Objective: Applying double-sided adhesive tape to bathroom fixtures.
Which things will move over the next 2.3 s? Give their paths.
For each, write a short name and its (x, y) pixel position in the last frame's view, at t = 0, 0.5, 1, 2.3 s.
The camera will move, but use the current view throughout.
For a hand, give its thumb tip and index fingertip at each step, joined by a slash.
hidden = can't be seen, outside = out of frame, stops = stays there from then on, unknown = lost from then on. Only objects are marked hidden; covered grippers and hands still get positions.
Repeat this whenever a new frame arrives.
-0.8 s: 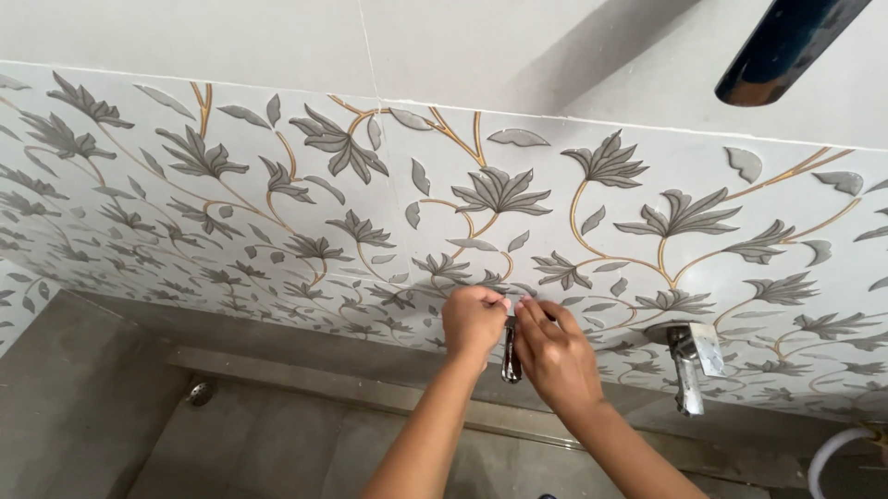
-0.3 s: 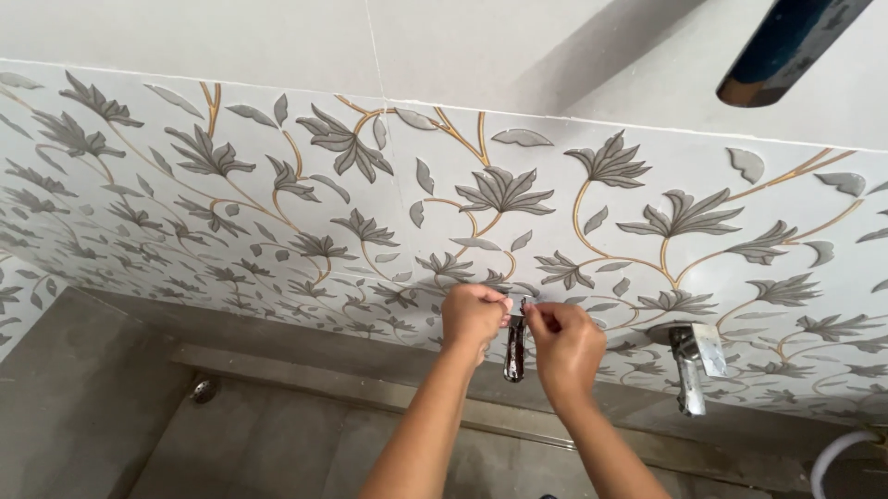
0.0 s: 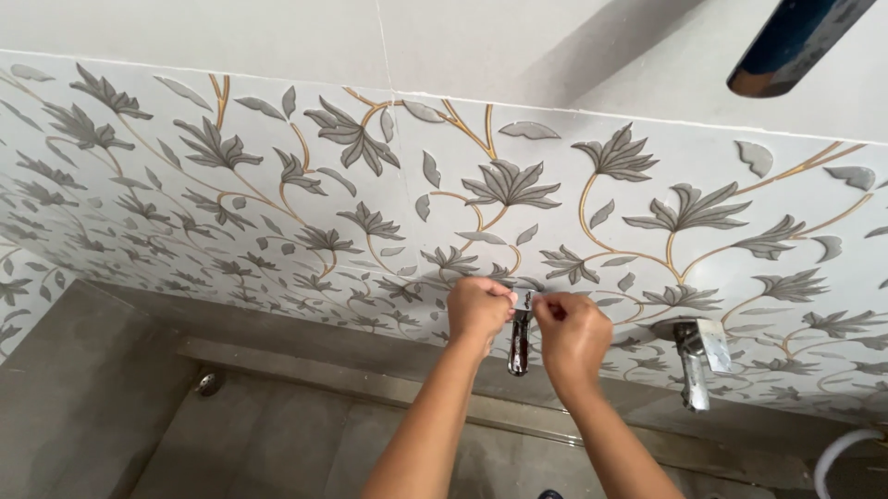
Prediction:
right hand: (537, 297)/(547, 296) (532, 297)/(543, 297) (529, 318)/(532, 299) (549, 310)/(555, 303)

